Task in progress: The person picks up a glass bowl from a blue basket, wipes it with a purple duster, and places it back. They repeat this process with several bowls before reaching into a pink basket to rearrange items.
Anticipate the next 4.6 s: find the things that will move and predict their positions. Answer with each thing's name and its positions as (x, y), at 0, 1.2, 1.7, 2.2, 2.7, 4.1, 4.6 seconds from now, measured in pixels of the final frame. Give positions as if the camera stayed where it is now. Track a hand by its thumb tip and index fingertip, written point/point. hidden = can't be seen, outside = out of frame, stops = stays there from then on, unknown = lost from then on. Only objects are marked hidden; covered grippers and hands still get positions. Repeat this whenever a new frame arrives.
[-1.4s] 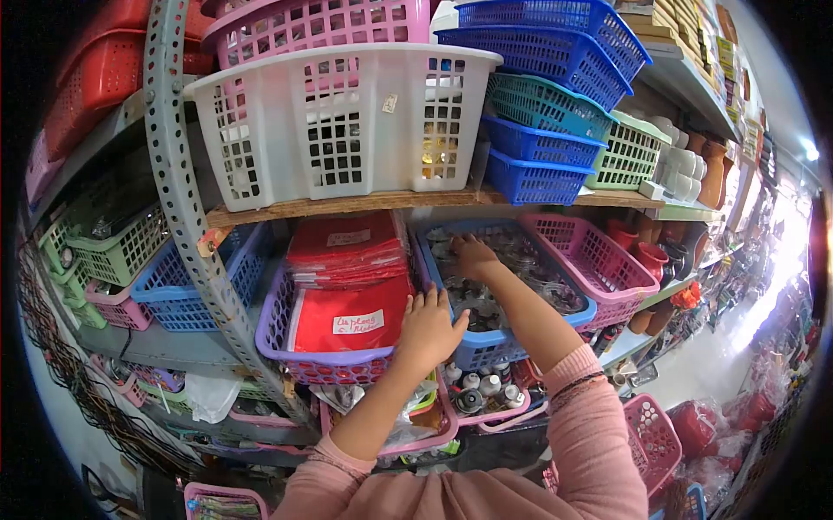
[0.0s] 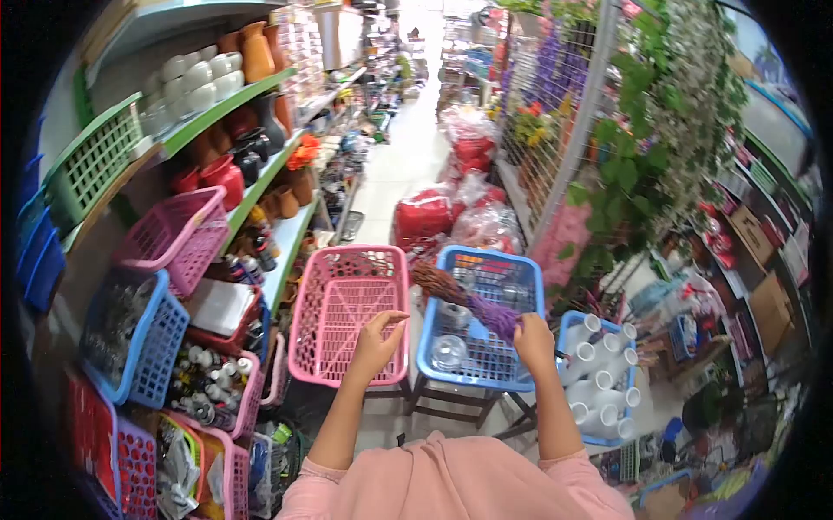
purple and brown feather duster: (474, 303) (543, 301) (538, 300) (558, 305) (479, 329) (424, 378) (400, 391)
clear glass bowl: hidden (464, 280) (470, 287) (493, 291) (419, 274) (342, 334) (329, 325)
left hand: (403, 325)/(405, 318) (473, 287)/(460, 274) (477, 299)/(463, 273) (498, 291)/(491, 276) (402, 269)/(425, 263) (321, 340)/(343, 325) (312, 330)/(336, 319)
right hand: (512, 328)/(515, 323) (537, 376)/(541, 366) (537, 375)/(540, 368) (538, 383)/(541, 379) (520, 392)/(521, 387) (480, 439)/(491, 429) (464, 445)/(471, 433)

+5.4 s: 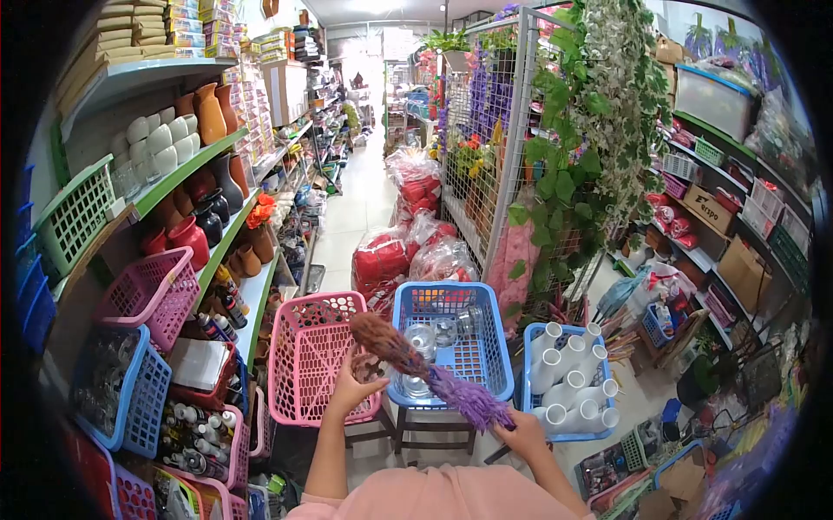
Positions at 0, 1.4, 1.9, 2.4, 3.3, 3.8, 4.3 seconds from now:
purple and brown feather duster: (432, 376) (443, 352) (426, 375) (427, 345) stops
clear glass bowl: (368, 368) (373, 368) (378, 361) (372, 366) (318, 441) (222, 484) (99, 399)
left hand: (385, 379)/(361, 346) (361, 365)/(364, 350) (368, 368)/(376, 352) (348, 366)/(375, 363) (345, 446)/(289, 432) (249, 494)/(179, 466) (125, 450)/(102, 439)
right hand: (493, 426)/(502, 416) (490, 411)/(497, 402) (481, 426)/(485, 418) (480, 394)/(486, 389) (362, 440)/(343, 412) (253, 495)/(213, 476) (121, 421)/(98, 384)

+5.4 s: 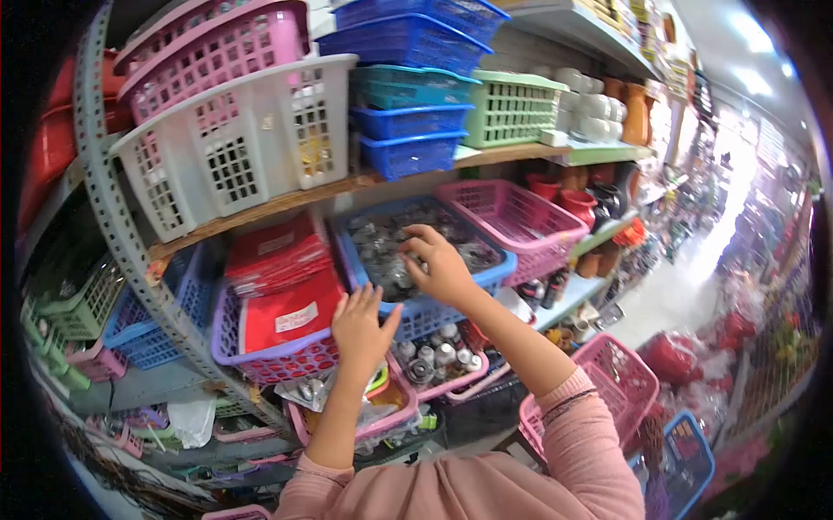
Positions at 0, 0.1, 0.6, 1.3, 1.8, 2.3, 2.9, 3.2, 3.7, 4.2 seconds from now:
purple and brown feather duster: (655, 477) (655, 477) (655, 477) (649, 474) (700, 479) outside (696, 511) (690, 506) (669, 504) (665, 507)
clear glass bowl: (667, 471) (667, 471) (667, 471) (667, 471) (667, 471) (661, 475) (652, 504) (680, 492) (676, 464) (675, 472)
left hand: (398, 308)/(377, 289) (397, 310)/(378, 291) (535, 433)/(544, 419) (631, 500)/(636, 492) (662, 489)/(672, 476) (654, 485)/(669, 460) (642, 514)/(663, 489) (672, 512)/(687, 477) (681, 478)/(685, 447) (687, 461)/(690, 454)
right hand: (407, 263)/(406, 251) (427, 290)/(426, 280) (552, 461)/(554, 454) outside outside unknown

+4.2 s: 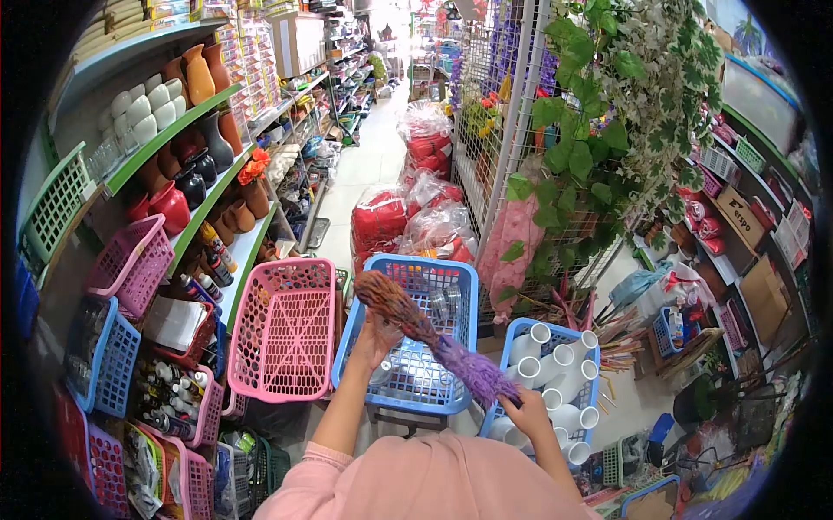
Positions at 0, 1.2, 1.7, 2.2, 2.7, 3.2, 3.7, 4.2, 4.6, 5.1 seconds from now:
purple and brown feather duster: (439, 343) (455, 346) (436, 339) (430, 336) (437, 330) (445, 344) (450, 340) (404, 329) stops
clear glass bowl: (383, 322) (391, 333) (371, 318) (381, 319) (396, 320) (374, 312) (353, 317) (289, 345) (217, 387) (157, 453)
left hand: (368, 309)/(388, 293) (407, 346)/(399, 319) (342, 310)/(374, 301) (358, 307)/(389, 304) (371, 312)/(410, 311) (345, 307)/(383, 303) (327, 313)/(354, 305) (261, 347)/(295, 334) (211, 399)/(220, 370) (186, 465)/(146, 430)
right hand: (500, 396)/(505, 388) (519, 393)/(522, 386) (492, 396)/(496, 393) (484, 397)/(490, 389) (484, 391)/(491, 386) (499, 398)/(506, 390) (506, 389)/(512, 381) (453, 386)/(464, 372) (352, 408)/(368, 371) (183, 469)/(157, 442)

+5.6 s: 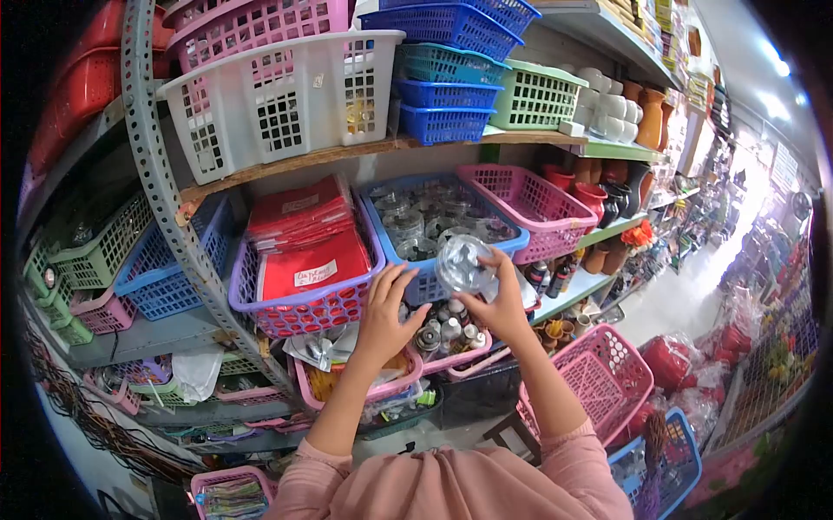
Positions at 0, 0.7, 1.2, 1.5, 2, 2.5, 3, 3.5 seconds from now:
clear glass bowl: (465, 264) (444, 228) (464, 239) hidden hidden hidden hidden hidden
left hand: (426, 308)/(413, 270) (430, 296)/(409, 247) (435, 313)/(420, 267) (487, 381)/(491, 351) (585, 479)/(598, 465) (637, 497)/(645, 487) (657, 490)/(674, 465) (652, 496)/(664, 468)
right hand: (455, 297)/(489, 255) (426, 251)/(431, 235) (469, 306)/(477, 270) (521, 398)/(522, 380) (629, 511)/(631, 509) outside unknown

